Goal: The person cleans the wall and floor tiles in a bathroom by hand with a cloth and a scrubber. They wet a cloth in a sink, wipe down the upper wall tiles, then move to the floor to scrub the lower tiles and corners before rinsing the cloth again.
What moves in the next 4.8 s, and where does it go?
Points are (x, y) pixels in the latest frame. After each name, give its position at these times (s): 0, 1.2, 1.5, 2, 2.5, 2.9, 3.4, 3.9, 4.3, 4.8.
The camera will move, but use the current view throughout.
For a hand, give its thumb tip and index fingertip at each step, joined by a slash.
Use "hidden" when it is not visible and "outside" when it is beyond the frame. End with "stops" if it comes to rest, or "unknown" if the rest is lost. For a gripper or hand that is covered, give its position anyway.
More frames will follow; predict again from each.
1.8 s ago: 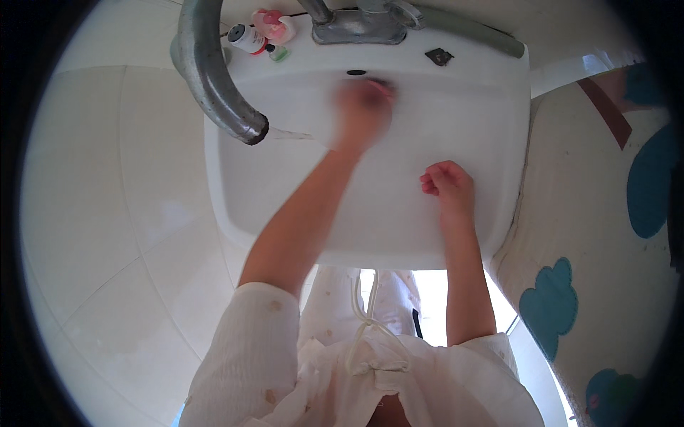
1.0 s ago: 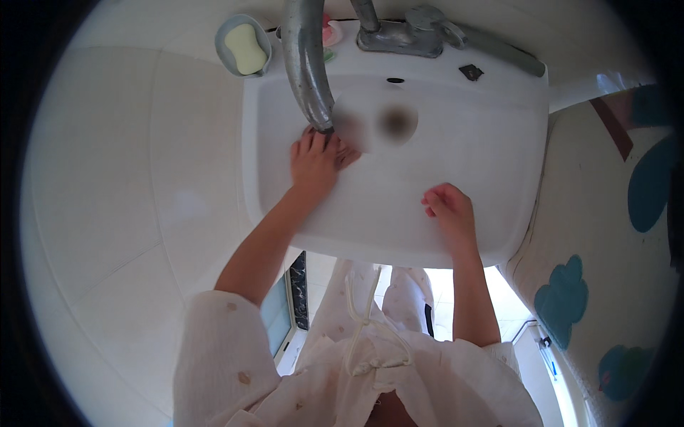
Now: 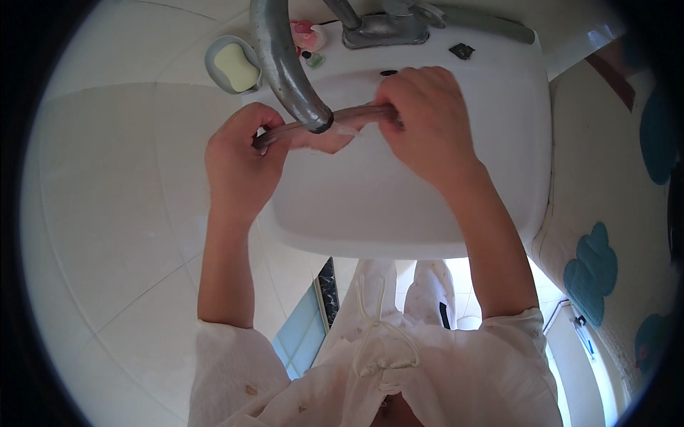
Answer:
pink cloth: (329, 128) (369, 143) (375, 152) (365, 139) (354, 145) (350, 141) (361, 136) (330, 134) (357, 132) (354, 143)
left hand: (289, 138)/(282, 120) (338, 133)/(331, 110) (353, 180)/(347, 144) (349, 119)/(379, 132) (322, 153)/(328, 143) (328, 158)/(344, 156) (356, 107)/(383, 104) (312, 139)/(334, 136) (343, 101)/(365, 110) (337, 110)/(358, 121)
right hand: (388, 111)/(386, 106) (433, 118)/(442, 120) (420, 148)/(423, 146) (305, 185)/(318, 177) (399, 134)/(411, 138) (349, 124)/(354, 117) (407, 129)/(413, 117) (321, 146)/(322, 142) (407, 122)/(408, 120) (371, 123)/(363, 124)

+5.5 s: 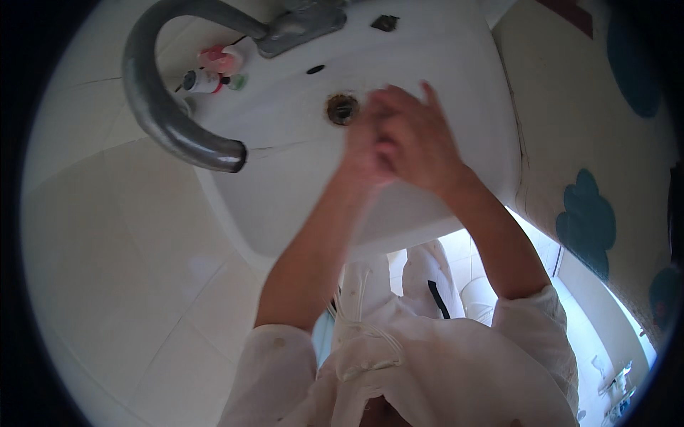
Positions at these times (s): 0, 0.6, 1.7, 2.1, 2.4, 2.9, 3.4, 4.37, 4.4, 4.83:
pink cloth: (376, 133) (308, 158) (310, 154) (309, 165) (314, 144) (347, 111) (308, 132) (355, 168) (356, 169) (347, 162)
left hand: (375, 100)/(396, 98) (291, 141)/(307, 140) (302, 119)/(320, 117) (293, 147)/(302, 144) (256, 167)/(269, 146) (351, 133)/(346, 114) (317, 152)/(304, 143) (364, 151)/(385, 137) (363, 147)/(383, 135) (349, 129)/(355, 141)
right hand: (381, 139)/(391, 131) (302, 118)/(313, 135) (310, 227)/(293, 228) (337, 114)/(334, 113) (333, 115)/(334, 108) (409, 122)/(404, 99) (357, 55)/outside (322, 201)/(323, 187) (321, 201)/(322, 187) (326, 189)/(339, 183)

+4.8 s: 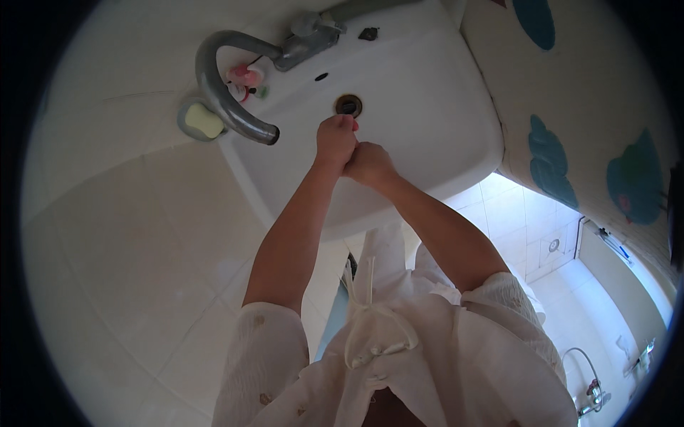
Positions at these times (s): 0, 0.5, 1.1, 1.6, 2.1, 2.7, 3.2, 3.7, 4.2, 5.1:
pink cloth: (352, 147) (347, 163) (389, 140) (361, 162) (341, 176) (356, 171) (296, 221) (313, 193) (271, 92) (271, 92)
left hand: (350, 120)/(356, 130) (332, 130)/(342, 126) (354, 182)/(353, 160) (285, 190)/(292, 196) (291, 172)/(294, 176) (295, 208)/(297, 212) (275, 217)/(279, 220) (258, 235)/(237, 203) (238, 191)/(227, 162) (305, 335)/(292, 273)
right hand: (337, 171)/(348, 166) (344, 173)/(351, 167) (397, 129)/(377, 114) (423, 144)/(418, 137) (369, 176)/(373, 161) (411, 156)/(400, 151) (354, 188)/(328, 152) (374, 188)/(374, 175) (384, 125)/(363, 78) (510, 264)/(477, 239)

